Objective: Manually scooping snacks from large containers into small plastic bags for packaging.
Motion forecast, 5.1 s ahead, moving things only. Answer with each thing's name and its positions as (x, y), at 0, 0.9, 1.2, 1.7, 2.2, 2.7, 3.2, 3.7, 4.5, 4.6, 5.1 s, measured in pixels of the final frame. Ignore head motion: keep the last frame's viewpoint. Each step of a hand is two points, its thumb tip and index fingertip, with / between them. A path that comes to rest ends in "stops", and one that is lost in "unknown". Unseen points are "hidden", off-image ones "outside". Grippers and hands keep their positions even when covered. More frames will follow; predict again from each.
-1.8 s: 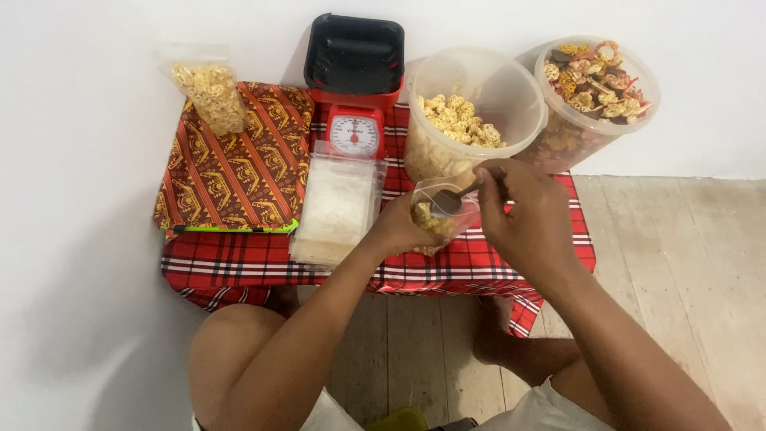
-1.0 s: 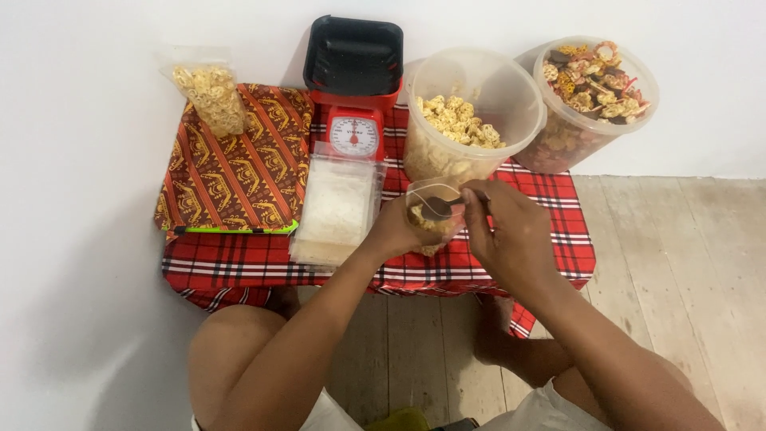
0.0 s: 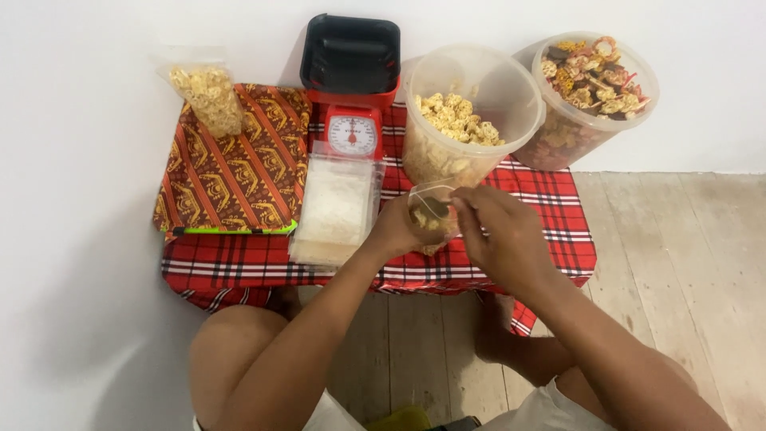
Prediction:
clear zip bag of yellow snacks: (432, 215) (434, 214) (434, 214) (433, 213) (367, 140) (389, 166) (389, 174) (389, 181) (418, 213) (418, 213) (426, 210)
metal spoon: (450, 204) (463, 193) (464, 196) (470, 192) (503, 129) (505, 130) (500, 124) (499, 121) (524, 140) (512, 146) (461, 195)
left hand: (447, 238)/(440, 207) (447, 238)/(439, 203) (449, 237)/(437, 204) (445, 233)/(439, 203) (386, 166)/(371, 127) (403, 190)/(390, 154) (402, 197)/(390, 163) (397, 199)/(390, 168) (425, 233)/(423, 202) (430, 232)/(424, 200) (443, 238)/(434, 198)
right hand: (454, 198)/(454, 197) (479, 190)/(474, 186) (475, 193)/(472, 189) (485, 188)/(480, 183) (516, 112)/(512, 126) (535, 111)/(524, 117) (534, 106)/(520, 111) (529, 102)/(515, 107) (567, 118)/(550, 117) (552, 125)/(535, 125) (474, 183)/(469, 180)

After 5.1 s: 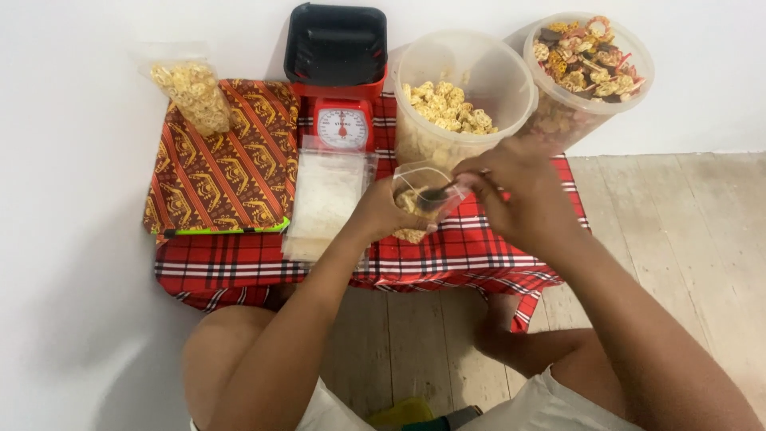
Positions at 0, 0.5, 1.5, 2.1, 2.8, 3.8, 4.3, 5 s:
clear zip bag of yellow snacks: (419, 204) (421, 205) (419, 205) (420, 204) (424, 204) (422, 206) (423, 205) (410, 189)
metal spoon: (450, 188) (446, 191) (436, 194) (447, 185) (438, 193) (435, 190) (445, 191) (513, 110)
left hand: (436, 232)/(427, 191) (429, 236)/(424, 192) (426, 234)/(423, 193) (432, 232)/(427, 190) (429, 236)/(425, 192) (437, 244)/(430, 187) (426, 237)/(427, 200) (414, 224)/(407, 177)
right hand: (463, 176)/(458, 173) (453, 183)/(446, 182) (451, 189)/(433, 187) (472, 183)/(450, 182) (453, 186)/(435, 187) (450, 187)/(431, 186) (455, 183)/(439, 183) (586, 91)/(584, 111)

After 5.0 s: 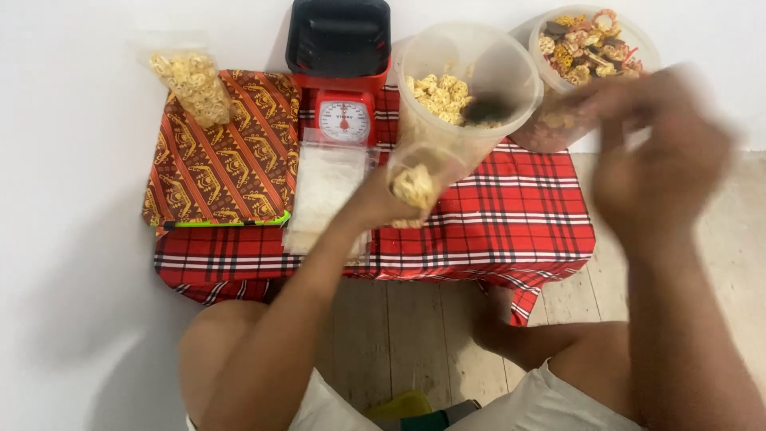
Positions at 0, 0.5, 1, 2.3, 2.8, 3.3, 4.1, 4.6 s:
clear zip bag of yellow snacks: (418, 184) (347, 138) (357, 144) (428, 207) (428, 202) stops
metal spoon: (527, 105) (487, 122) (486, 123) (473, 136) (459, 171) (445, 178) (447, 166) (438, 182)
left hand: (421, 220)/(414, 173) (352, 187)/(348, 133) (360, 190)/(361, 139) (439, 237)/(426, 181) (434, 234)/(438, 178) (437, 231)/(438, 175) (428, 223)/(437, 169) (428, 225)/(436, 176)
right hand: (603, 86)/(600, 106) (499, 103)/(496, 120) (510, 103)/(498, 115) (494, 111)/(486, 125) (468, 147)/(464, 145) (456, 161)/(456, 161) (465, 164)/(460, 161) (455, 176)/(439, 175)

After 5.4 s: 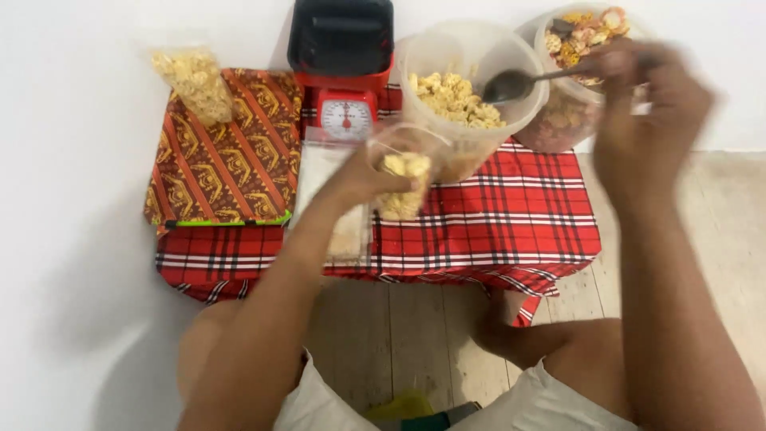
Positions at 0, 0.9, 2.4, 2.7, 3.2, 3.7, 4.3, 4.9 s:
clear zip bag of yellow snacks: (405, 172) (398, 180) (423, 193) (424, 200) (421, 196) (415, 194) stops
metal spoon: (560, 74) (511, 108) (472, 132) (463, 160) (440, 180) (489, 128) (510, 118) (510, 118)
left hand: (411, 190)/(413, 152) (406, 203)/(405, 148) (442, 212)/(439, 172) (429, 222)/(427, 168) (432, 218)/(435, 170) (428, 206)/(423, 175) (430, 205)/(425, 176) (415, 186)/(413, 180)
right hand: (606, 51)/(602, 58) (554, 89)/(540, 90) (497, 121)/(489, 117) (471, 155)/(468, 152) (445, 169)/(441, 166) (486, 122)/(487, 125) (448, 215)/(452, 166) (425, 188)/(422, 187)

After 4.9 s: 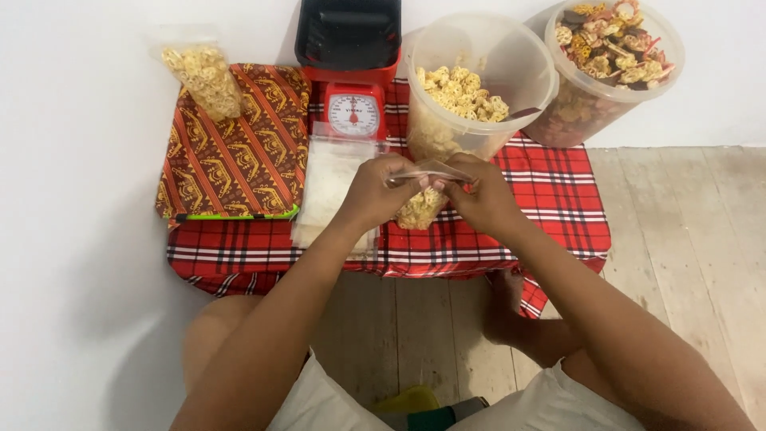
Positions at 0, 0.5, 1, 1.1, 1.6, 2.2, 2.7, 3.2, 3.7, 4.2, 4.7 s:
left hand: (425, 184)/(423, 178) (424, 176)/(420, 164) (425, 178)/(416, 181) (427, 179)/(421, 176) (437, 170)/(433, 169) (434, 181)/(429, 172) (430, 174)/(428, 162) (416, 185)/(420, 184) (425, 188)/(415, 185) (422, 181)/(418, 182) (417, 181)/(410, 184)
right hand: (434, 186)/(431, 185) (423, 184)/(424, 179) (437, 190)/(439, 186) (438, 199)/(442, 188) (445, 172)/(445, 176) (441, 188)/(442, 187) (448, 177)/(449, 184) (444, 190)/(445, 188) (441, 187)/(441, 183) stops

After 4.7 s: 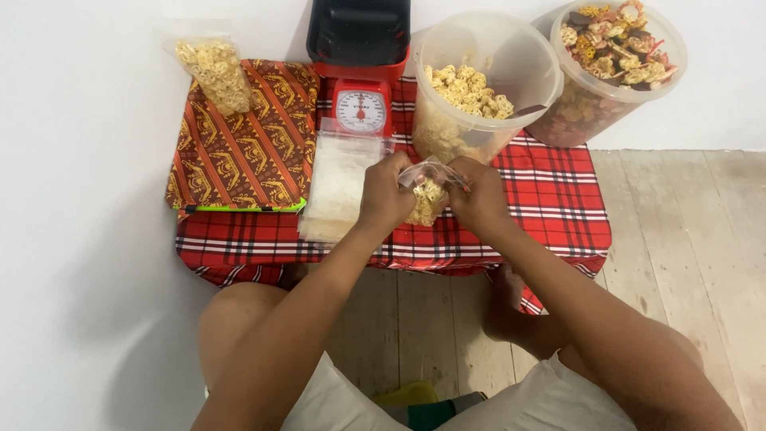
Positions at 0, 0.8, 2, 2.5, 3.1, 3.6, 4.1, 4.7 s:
clear zip bag of yellow snacks: (427, 192) (424, 188) (389, 138) (378, 132) (290, 95) (388, 134) (424, 164) (441, 168)
metal spoon: (527, 111) (527, 111) (513, 110) (509, 95) (502, 89) (540, 95) (561, 101) (584, 89)
round yellow snack piece: hidden hidden hidden (343, 55) (330, 195) stops
left hand: (422, 177)/(415, 180) (458, 204)/(377, 143) (423, 168)/(368, 84) (407, 164)/(357, 85) (336, 108)/(248, 38) (409, 172)/(373, 77) (442, 196)/(411, 114) (451, 198)/(430, 127)
right hand: (443, 182)/(443, 184) (441, 174)/(450, 165) (518, 98)/(519, 103) (543, 68)/(532, 80) (536, 56)/(524, 77) (586, 70)/(564, 84) (606, 81)/(586, 89) (635, 57)/(612, 73)

